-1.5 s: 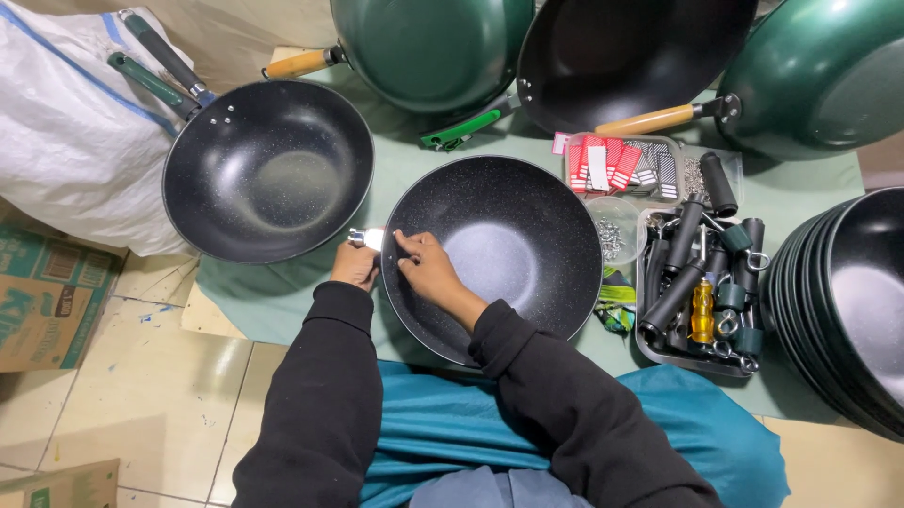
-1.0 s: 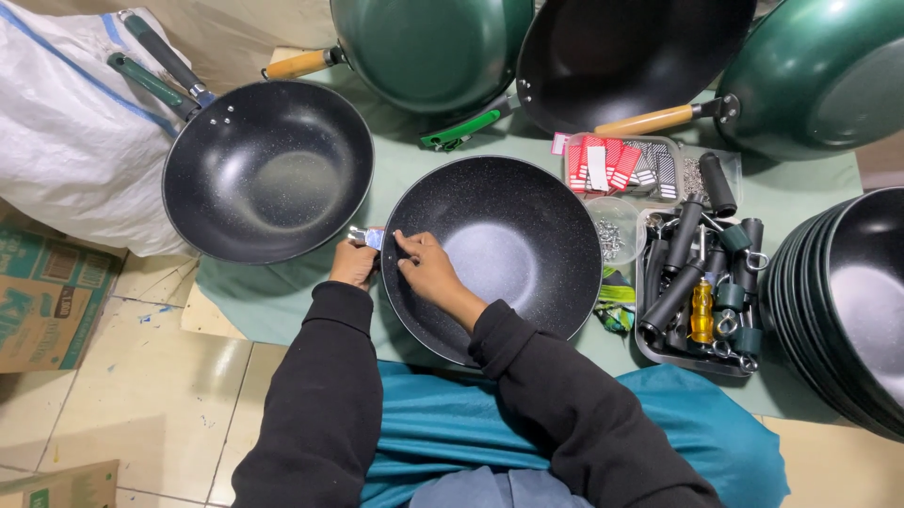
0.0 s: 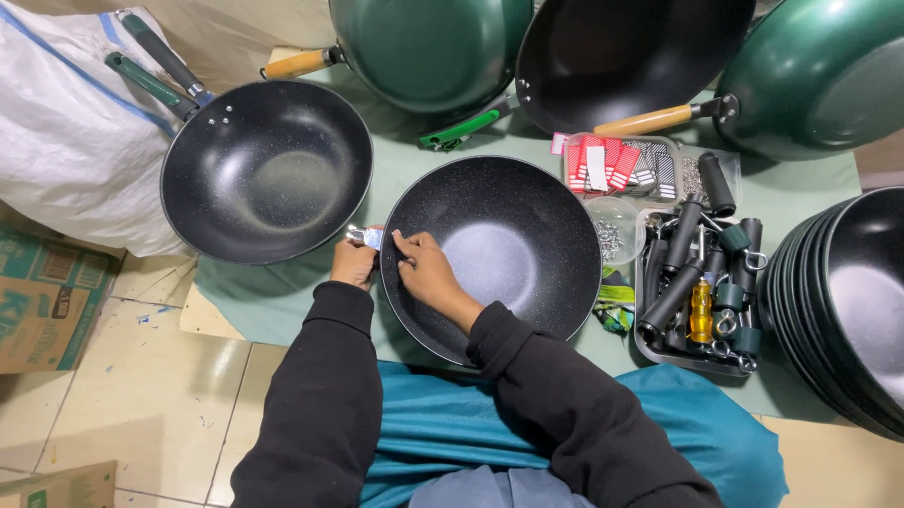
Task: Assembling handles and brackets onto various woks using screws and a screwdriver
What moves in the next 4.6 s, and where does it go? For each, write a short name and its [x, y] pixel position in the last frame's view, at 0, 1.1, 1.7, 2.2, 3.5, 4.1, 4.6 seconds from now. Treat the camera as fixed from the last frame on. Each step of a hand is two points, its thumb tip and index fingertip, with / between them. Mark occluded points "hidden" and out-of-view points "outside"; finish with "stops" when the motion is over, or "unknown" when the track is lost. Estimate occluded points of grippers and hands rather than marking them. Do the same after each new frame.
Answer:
right hand: [403, 265]/[394, 236] [399, 239]/[402, 237] [399, 239]/[402, 239] [400, 237]/[401, 236] [403, 237]/[403, 236] [381, 259]/[401, 235] [386, 294]/[403, 230]

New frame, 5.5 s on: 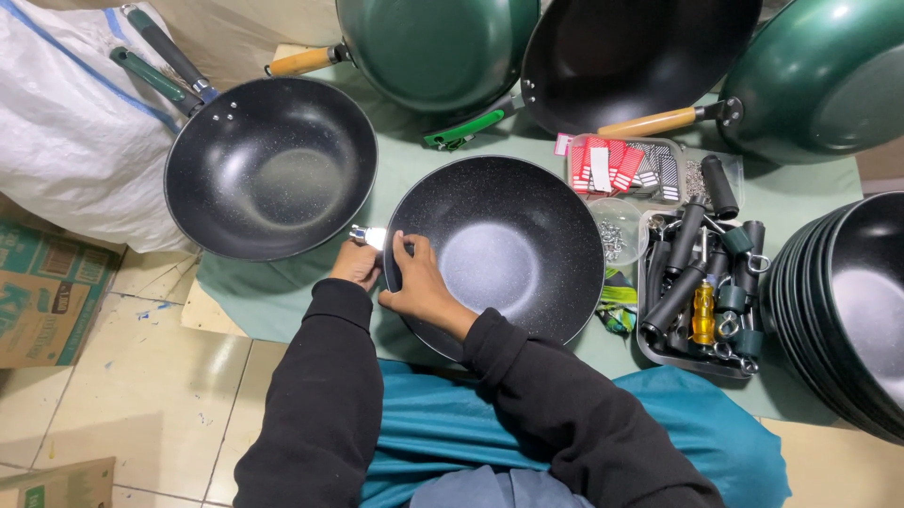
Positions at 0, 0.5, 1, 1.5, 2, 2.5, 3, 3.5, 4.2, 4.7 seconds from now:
black speckled wok with green exterior: [494, 260] [495, 259] [494, 260] [494, 259] [493, 257] [479, 248] [467, 224] [520, 215] [523, 220] [530, 227]
shiny metal handle bracket: [369, 236] [369, 234] [369, 236] [370, 236] [371, 235] [358, 234] [357, 226] [564, 179] [623, 184] [639, 200]
left hand: [394, 241]/[384, 233] [395, 234]/[385, 225] [391, 241]/[381, 229] [398, 228]/[380, 226] [379, 241]/[370, 228] [383, 242]/[372, 218] [371, 213]/[380, 197] [553, 154]/[550, 149] [615, 166]/[613, 165] [617, 184]/[617, 182]
right hand: [385, 296]/[399, 233] [386, 296]/[400, 233] [386, 296]/[399, 233] [386, 296]/[399, 233] [391, 292]/[400, 231] [390, 299]/[389, 224] [402, 295]/[382, 199] [540, 257]/[547, 189] [615, 205]/[609, 198] [624, 206]/[623, 208]

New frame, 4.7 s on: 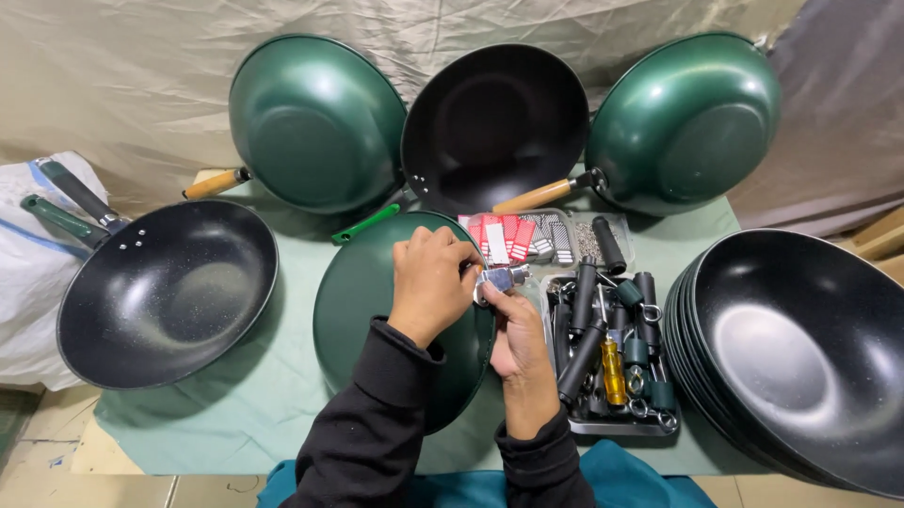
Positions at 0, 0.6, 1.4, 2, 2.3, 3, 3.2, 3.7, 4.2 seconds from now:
right hand: [491, 289]/[492, 290] [481, 300]/[484, 297] [469, 301]/[475, 287] [472, 299]/[475, 285] stops

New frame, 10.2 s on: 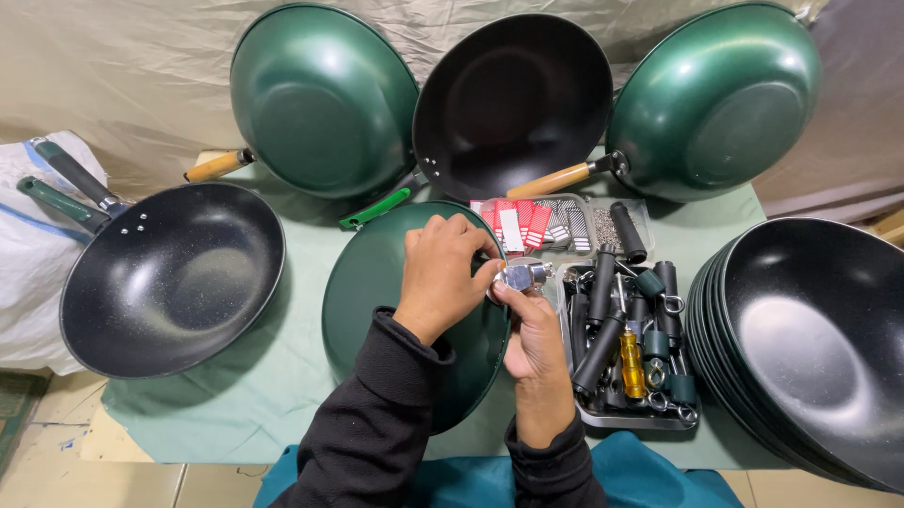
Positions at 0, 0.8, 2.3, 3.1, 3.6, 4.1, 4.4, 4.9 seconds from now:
black speckled wok with green exterior: [415, 317] [415, 317] [415, 318] [416, 317] [416, 317] [398, 313] [361, 326] [356, 359]
shiny metal handle bracket: [517, 278] [515, 277] [516, 278] [517, 278] [519, 278] [484, 266] [430, 272] [256, 337]
left hand: [496, 265]/[489, 261] [491, 259]/[489, 258] [488, 259]/[489, 259] [494, 264]/[490, 264] [490, 260]/[491, 261] [460, 254]/[462, 254] [404, 264]/[408, 256] [271, 319]/[275, 315]
right hand: [502, 290]/[506, 284] [501, 288]/[505, 286] [501, 290]/[505, 286] [501, 289]/[505, 287] [503, 290]/[507, 288] [461, 318]/[465, 286] [416, 334]/[417, 295] [277, 398]/[262, 339]

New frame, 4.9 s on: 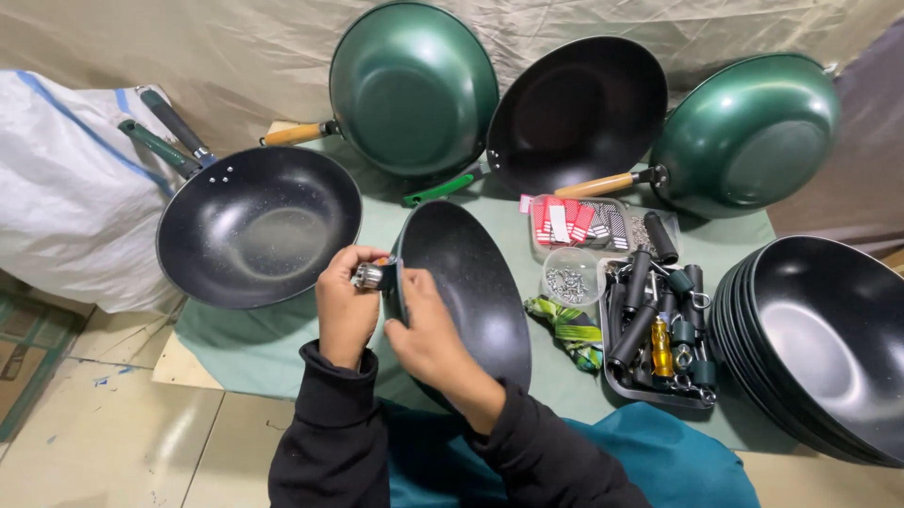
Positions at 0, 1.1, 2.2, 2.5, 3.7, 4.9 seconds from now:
black speckled wok with green exterior: [459, 308] [452, 314] [443, 332] stops
shiny metal handle bracket: [374, 277] [335, 288] [332, 301] stops
left hand: [387, 264]/[394, 260] [349, 299]/[347, 285] [354, 318]/[341, 318] [349, 318]/[348, 314] stops
right hand: [390, 331]/[380, 279] [349, 335]/[364, 282] [578, 274]/[572, 275] [571, 292]/[565, 289] [572, 291]/[572, 285] [566, 291]/[572, 284]

